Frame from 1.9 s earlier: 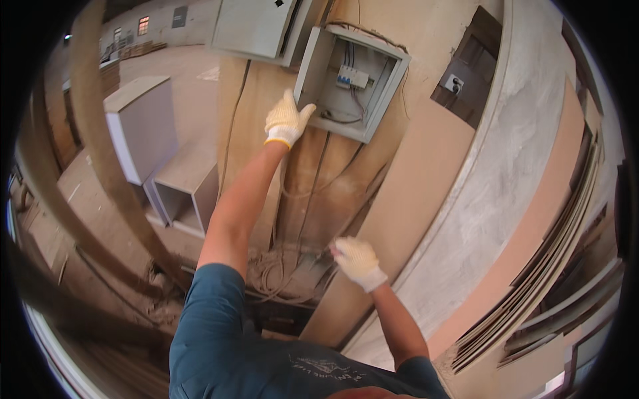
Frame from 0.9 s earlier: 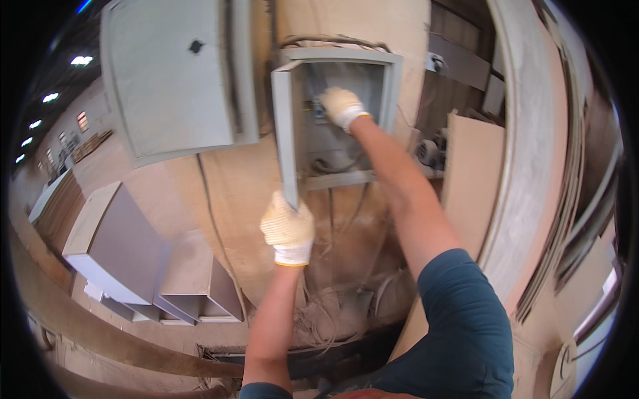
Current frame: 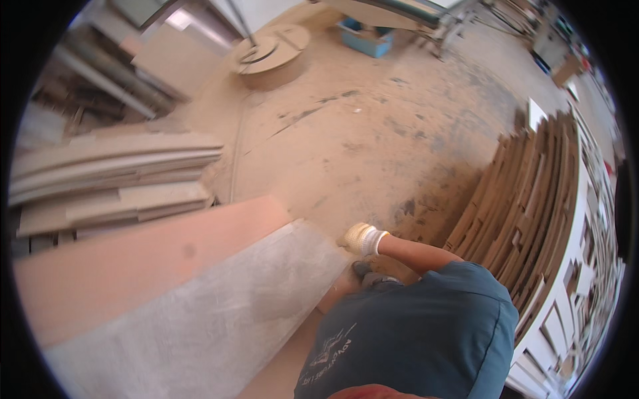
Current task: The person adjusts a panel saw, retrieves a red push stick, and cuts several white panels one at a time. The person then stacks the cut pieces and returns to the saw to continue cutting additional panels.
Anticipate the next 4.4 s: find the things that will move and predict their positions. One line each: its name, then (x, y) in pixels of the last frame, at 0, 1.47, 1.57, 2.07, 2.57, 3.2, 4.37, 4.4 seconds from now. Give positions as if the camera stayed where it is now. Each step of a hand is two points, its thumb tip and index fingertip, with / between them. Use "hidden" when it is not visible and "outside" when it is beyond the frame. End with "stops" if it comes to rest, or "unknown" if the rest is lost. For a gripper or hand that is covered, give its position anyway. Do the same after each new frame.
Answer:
left hand: (309, 330)/(304, 330) (386, 89)/(382, 93) (397, 85)/(393, 88) (465, 50)/(462, 52) (498, 73)/(495, 73) (584, 158)/(582, 158) (608, 236)/(607, 235) (607, 235)/(606, 233)
right hand: (346, 249)/(343, 247) (470, 115)/(468, 117) (479, 103)/(477, 104) (489, 114)/(487, 116) (545, 116)/(543, 118) (557, 189)/(554, 191) (591, 264)/(588, 266) (592, 266)/(589, 268)

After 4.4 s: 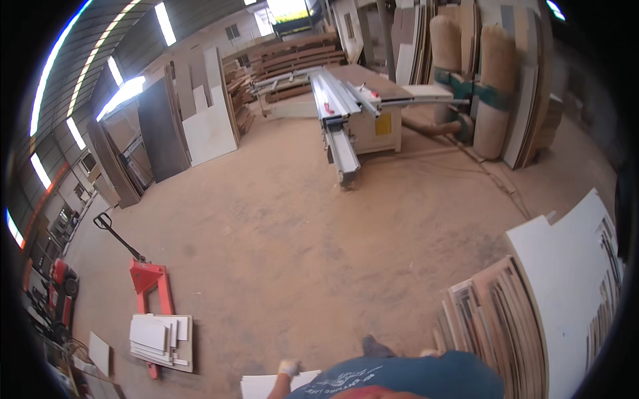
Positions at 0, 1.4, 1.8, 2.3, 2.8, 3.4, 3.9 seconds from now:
long white panel strip: (334, 93) (315, 78) (325, 86) (310, 71) (306, 61) (296, 66) (322, 103)
left hand: (302, 363)/(303, 368) (274, 179)/(273, 183) (294, 135)/(293, 137) (322, 89)/(327, 95) (308, 69)/(307, 71) (298, 64)/(297, 62) (318, 101)/(323, 98)
right hand: (417, 367)/(418, 364) (347, 124)/(353, 122) (348, 121)/(354, 118) (331, 110)/(335, 104) (315, 125)/(323, 122) (316, 65)/(324, 62) (354, 119)/(365, 124)

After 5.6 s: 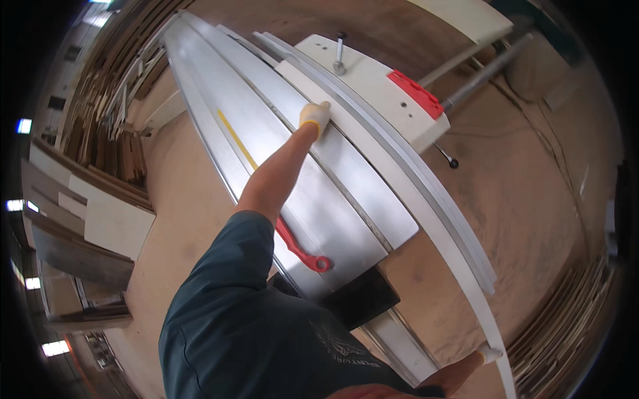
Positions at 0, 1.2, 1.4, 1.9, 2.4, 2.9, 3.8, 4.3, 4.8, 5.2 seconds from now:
long white panel strip: (414, 199) (380, 135) (375, 129) (359, 108) (343, 93) (338, 89) (311, 78) (302, 65) (278, 46) (286, 49)
left hand: (327, 102)/(322, 115) (328, 97)/(329, 109) (327, 98)/(325, 107) (327, 100)/(330, 108) (328, 99)/(331, 108) (329, 99)/(331, 108) (330, 99)/(331, 108) (332, 99)/(334, 109) (337, 100)/(341, 112) (340, 101)/(343, 112)
right hand: (502, 347)/(501, 340) (459, 244)/(446, 236) (497, 315)/(494, 295) (486, 288)/(482, 271) (489, 292)/(485, 271) (475, 263)/(469, 250) (485, 302)/(487, 305) (472, 255)/(465, 257) (388, 153)/(384, 157) (348, 209)/(358, 195)

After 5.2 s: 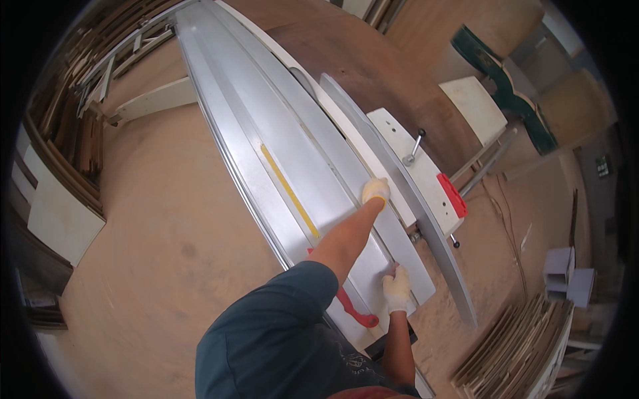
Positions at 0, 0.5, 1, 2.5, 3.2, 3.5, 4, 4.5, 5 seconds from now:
long white panel strip: (318, 92) (315, 101) (322, 106) (267, 40) (262, 30) (262, 30) (252, 22) (254, 9) (211, 21)
red push stick: (347, 304) (337, 289) (432, 249) (335, 87) (265, 63) (218, 80) stops
left hand: (385, 178)/(379, 186) (377, 176)/(375, 186) (377, 177)/(375, 188) (261, 188)/(252, 177) (245, 205)/(247, 191) (178, 165)/(177, 159) (143, 180)/(143, 186) (164, 85)/(163, 88) (212, 23)/(223, 26)
right hand: (386, 275)/(394, 264) (353, 317)/(362, 307) (449, 287)/(452, 270) (356, 98)/(355, 92) (274, 93)/(278, 80) (228, 110)/(230, 97) (267, 41)/(275, 35) (279, 27)/(286, 18) (203, 76)/(212, 76)

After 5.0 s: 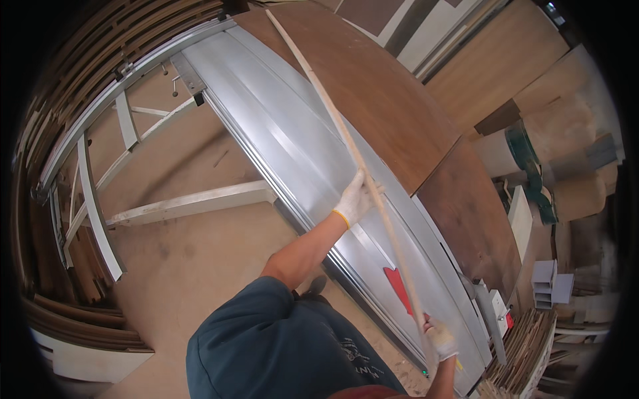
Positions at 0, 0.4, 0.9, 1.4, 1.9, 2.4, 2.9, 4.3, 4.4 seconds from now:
long white panel strip: (357, 162) (363, 222) (432, 306) (452, 324) (459, 340) stops
aluminium rip fence with white and red clamp block: (494, 316) (494, 316) (494, 316) (494, 316) (491, 315) (478, 311) (486, 317) (482, 316) (481, 315)
left hand: (361, 171)/(374, 176) (380, 234)/(380, 234) (416, 261)/(417, 262) (417, 317)/(417, 302) (499, 330)/(498, 326) (494, 327)/(493, 326) stops
right hand: (424, 327)/(423, 316) (388, 363)/(405, 357) (441, 349)/(452, 344) (451, 338)/(456, 334) (499, 350)/(502, 347) (492, 326)/(492, 325) (514, 305)/(512, 310) (495, 331)/(492, 326) (493, 330)/(490, 326)

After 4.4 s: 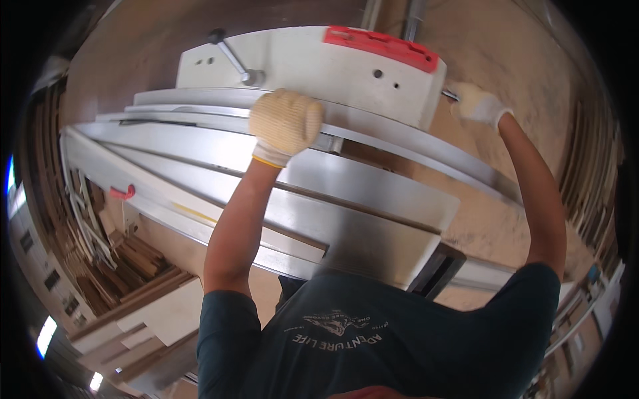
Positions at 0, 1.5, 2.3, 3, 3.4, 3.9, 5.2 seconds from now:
long white panel strip: (175, 192) (158, 195) (270, 143) (346, 285) (408, 256) (447, 216) (387, 139)
left hand: (314, 109)/(309, 112) (184, 203)/(194, 193) (119, 205)/(122, 203) (140, 262)/(138, 246) (292, 206)/(318, 196) (279, 142)/(293, 144) (244, 116)/(244, 122)
right hand: (451, 107)/(447, 95) (311, 253)/(311, 235) (417, 330)/(431, 316) (550, 306)/(553, 296) (538, 298)/(542, 299) (567, 277)/(571, 277) (546, 213)/(543, 214)

